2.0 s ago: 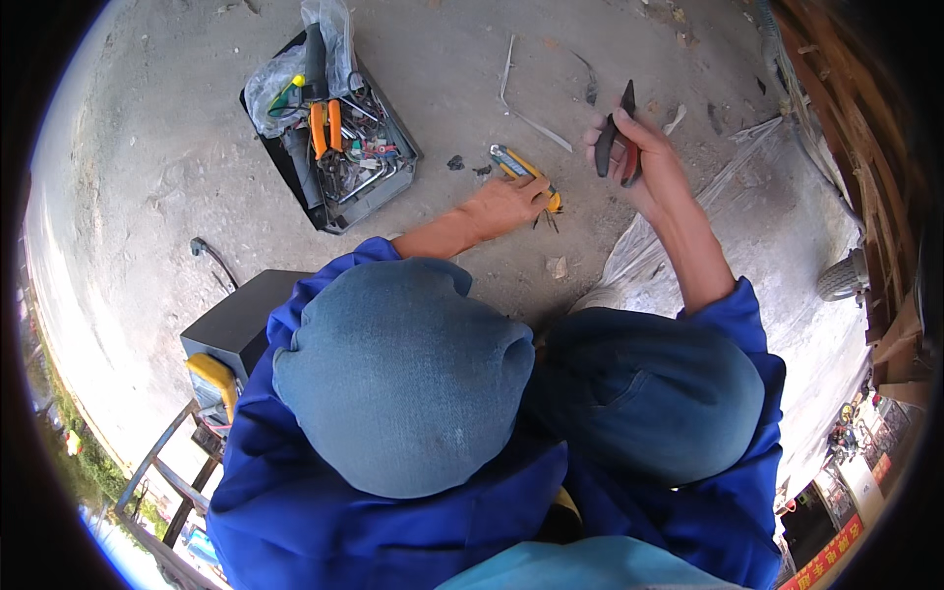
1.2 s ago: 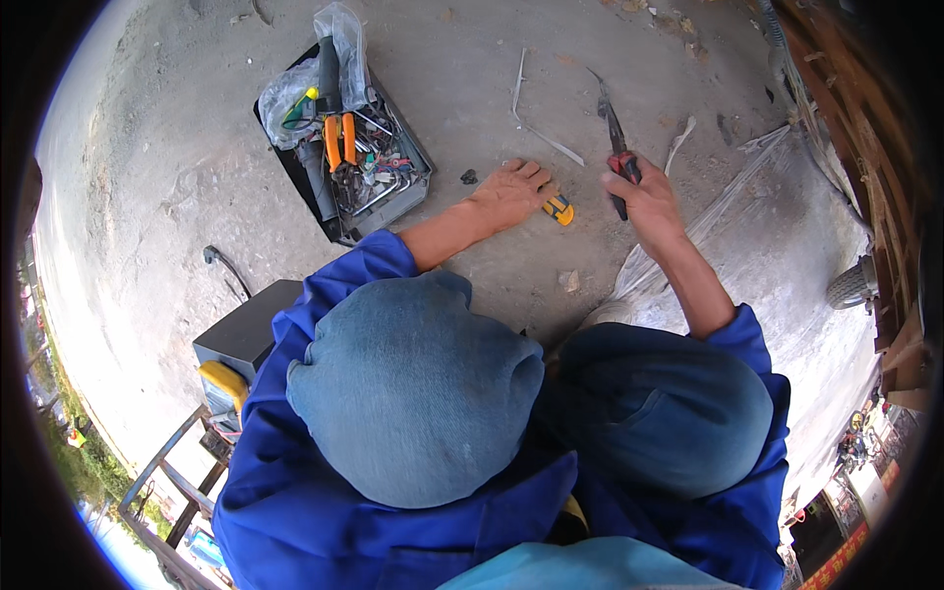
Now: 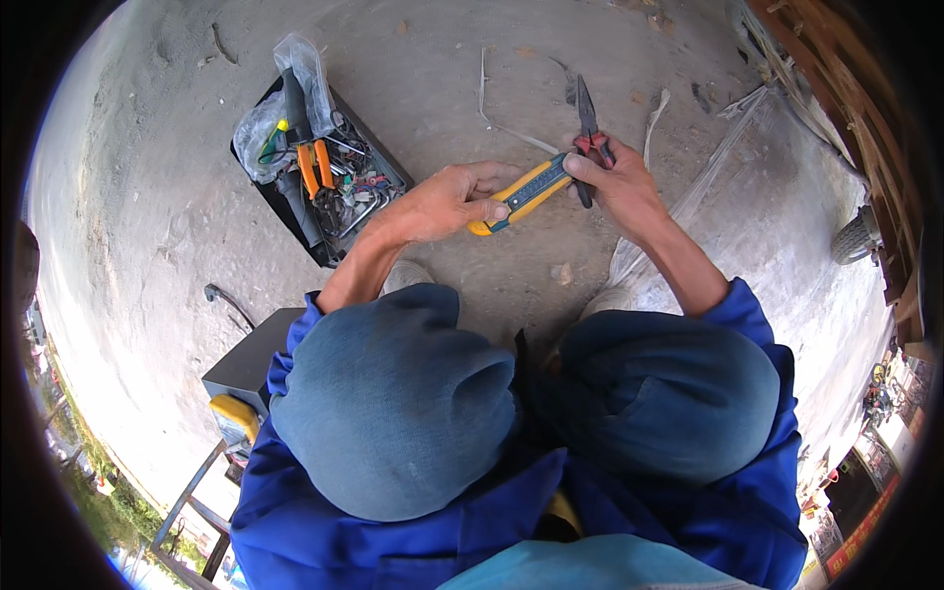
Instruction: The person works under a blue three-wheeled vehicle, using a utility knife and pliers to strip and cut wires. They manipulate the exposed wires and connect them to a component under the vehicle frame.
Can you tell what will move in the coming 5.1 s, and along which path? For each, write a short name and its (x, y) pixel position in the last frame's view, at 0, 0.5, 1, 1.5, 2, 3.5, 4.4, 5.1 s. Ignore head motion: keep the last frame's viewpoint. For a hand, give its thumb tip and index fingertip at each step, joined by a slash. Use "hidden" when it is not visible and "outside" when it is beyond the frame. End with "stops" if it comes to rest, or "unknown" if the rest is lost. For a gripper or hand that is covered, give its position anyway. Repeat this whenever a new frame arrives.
yellow utility knife: (524, 193) (532, 185) (532, 195) (504, 189) (505, 190) (505, 172) (472, 157) (476, 165)
red and black needle-nose pliers: (590, 139) (588, 142) (576, 147) (576, 144) (570, 147) (558, 116) (538, 166) (542, 183)
left hand: (506, 215)/(516, 178) (524, 210)/(517, 205) (545, 195)/(541, 205) (525, 162)/(525, 165) (525, 163)/(522, 166) (509, 124)/(508, 140) (472, 121)/(489, 126) (481, 131)/(497, 129)
right hand: (566, 165)/(568, 149) (559, 172)/(563, 145) (550, 182)/(555, 163) (571, 169)/(576, 142) (567, 171)/(570, 136) (577, 134)/(570, 121) (529, 177)/(536, 181) (529, 189)/(541, 196)

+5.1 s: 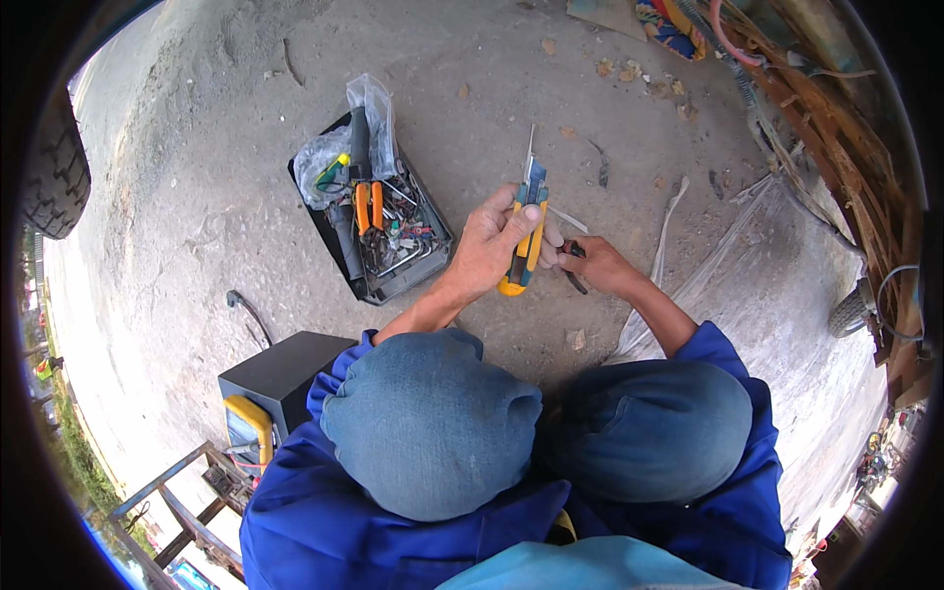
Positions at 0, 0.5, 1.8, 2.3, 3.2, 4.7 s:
yellow utility knife: (527, 233) (536, 243) (818, 178) (789, 170) (811, 173) (803, 127)
red and black needle-nose pliers: (571, 255) (545, 298) (496, 259) stops
left hand: (536, 205)/(545, 204) (555, 211)/(562, 217) (692, 30)/(693, 40) (702, 47)/(693, 50) (696, 43)/(693, 47) (687, 45)/(686, 50)
right hand: (558, 259)/(567, 266) (533, 291)/(530, 272) (771, 177)/(754, 191) (763, 183)/(744, 165) (766, 182)/(747, 159) (760, 147)/(760, 108)

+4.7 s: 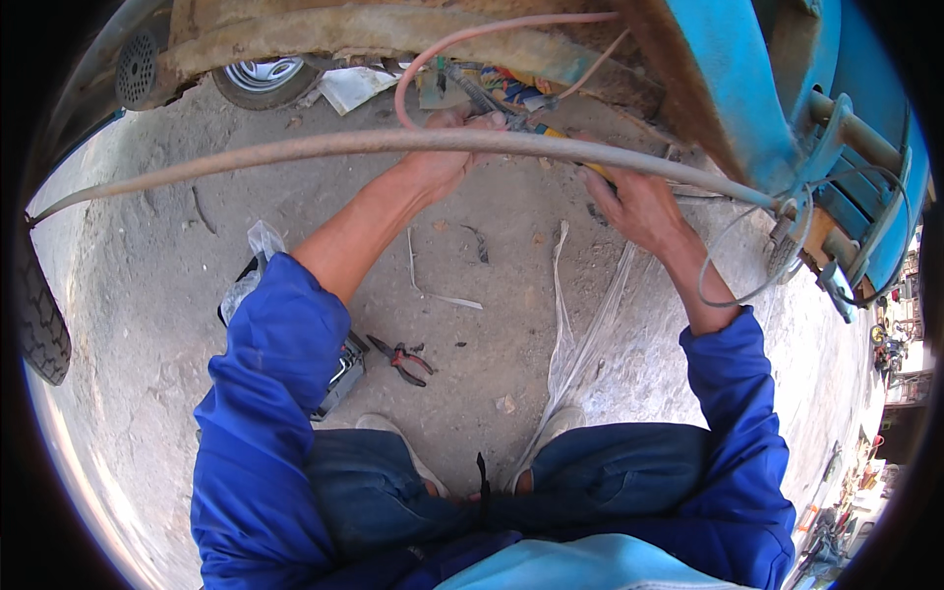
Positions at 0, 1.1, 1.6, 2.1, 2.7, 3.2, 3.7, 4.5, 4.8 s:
yellow utility knife: (581, 152) (586, 162) (585, 162) (608, 131) (510, 280) (445, 305) stops
vehicle wiring bundle: (516, 122) (513, 119) (514, 119) (522, 121) (535, 124) (513, 115) stops
left hand: (496, 114)/(502, 117) (498, 114)/(503, 124) (498, 116)/(504, 125) (503, 113)/(507, 118) (514, 112)/(521, 115) (514, 116)/(519, 116) (508, 120)/(515, 115) (524, 139)/(531, 135) (520, 138)/(524, 131)
right hand: (589, 175)/(578, 139) (593, 178)/(580, 140) (598, 186)/(590, 155) (611, 166)/(613, 146) (515, 293)/(511, 286) (488, 288)/(478, 256) (542, 145)/(538, 132) (545, 130)/(541, 132) (544, 128)/(547, 133)

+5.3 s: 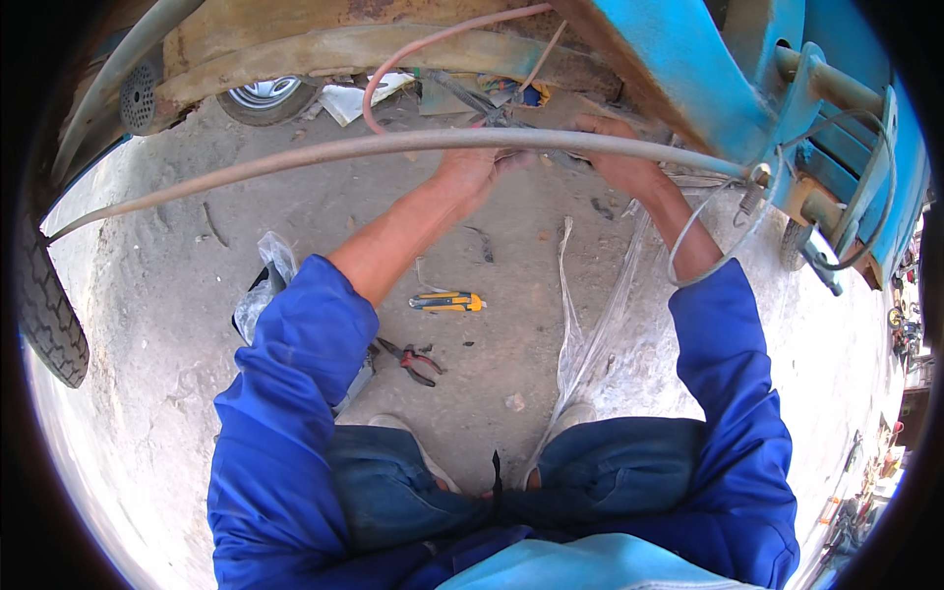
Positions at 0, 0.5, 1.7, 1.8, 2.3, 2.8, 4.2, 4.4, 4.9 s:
left hand: (511, 128)/(517, 125) (515, 126)/(511, 119) (492, 162)/(487, 138) (498, 161)/(491, 131) (482, 104)/(483, 115) (485, 105)/(490, 121) (520, 123)/(533, 126) stops
right hand: (572, 140)/(562, 138) (573, 152)/(567, 136) (576, 154)/(570, 141) (574, 157)/(568, 143) (562, 153)/(564, 137) (551, 150)/(545, 128) (575, 119)/(570, 119) (573, 124)/(571, 116) (572, 118)/(579, 128)

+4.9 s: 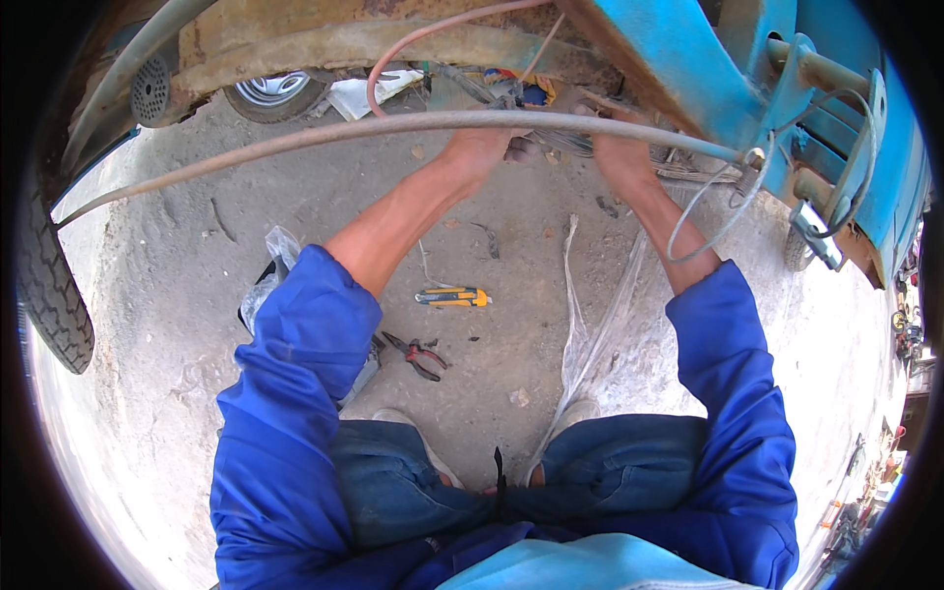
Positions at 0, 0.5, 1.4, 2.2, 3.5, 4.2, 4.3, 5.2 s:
vehicle wiring bundle: (524, 108) (548, 136) (614, 157) (606, 162) (570, 115) (550, 106) (558, 117) (574, 110)
left hand: (527, 122)/(535, 125) (534, 128)/(541, 124) (599, 157)/(620, 136) (617, 161)/(623, 150) (564, 209)/(568, 206) (493, 228)/(490, 220) (487, 227)/(484, 220) (460, 228)/(459, 225)
right hand: (576, 115)/(583, 125) (558, 208)/(566, 148) (662, 176)/(659, 170) (685, 197)/(667, 192) (712, 170)/(695, 155) (713, 161)/(690, 148) (703, 167)/(685, 167) (720, 150)/(695, 143)

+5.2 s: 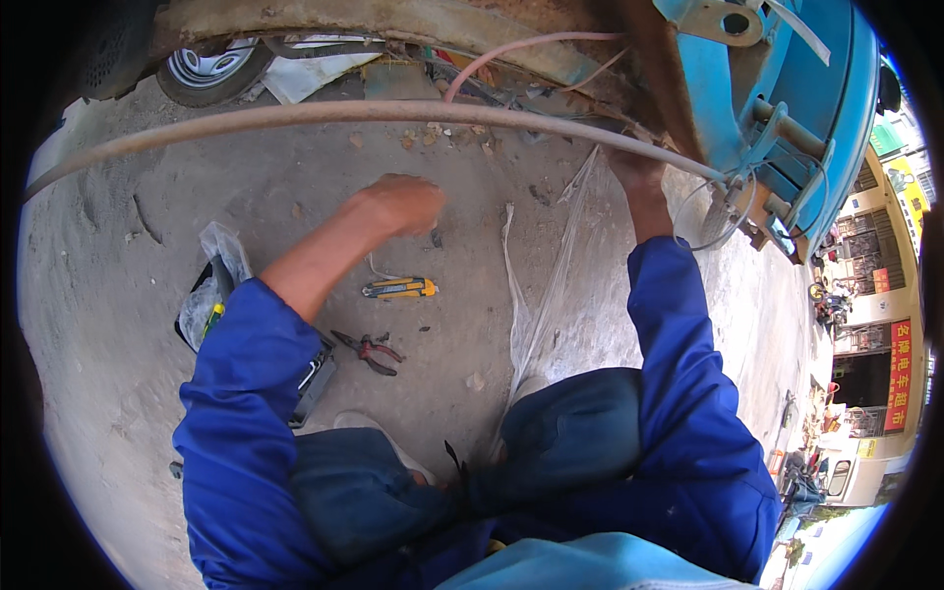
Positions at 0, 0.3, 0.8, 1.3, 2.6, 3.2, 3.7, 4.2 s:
vehicle wiring bundle: (516, 103) (533, 100) (547, 102) (525, 106) (516, 118) (503, 115) (497, 109) (499, 128)
left hand: (419, 218)/(414, 215) (415, 218)/(408, 212) (409, 218)/(402, 215) (400, 215)/(395, 211) (400, 207)/(395, 206) (519, 139)/(516, 140) (515, 113)/(514, 123) (500, 125)/(504, 128)
right hand: (654, 147)/(629, 140) (646, 156)/(619, 162) (654, 139)/(628, 130) (653, 143)/(623, 129) (604, 150)/(597, 147) (633, 182)/(632, 172) (638, 188)/(633, 177) (555, 158)/(567, 128)

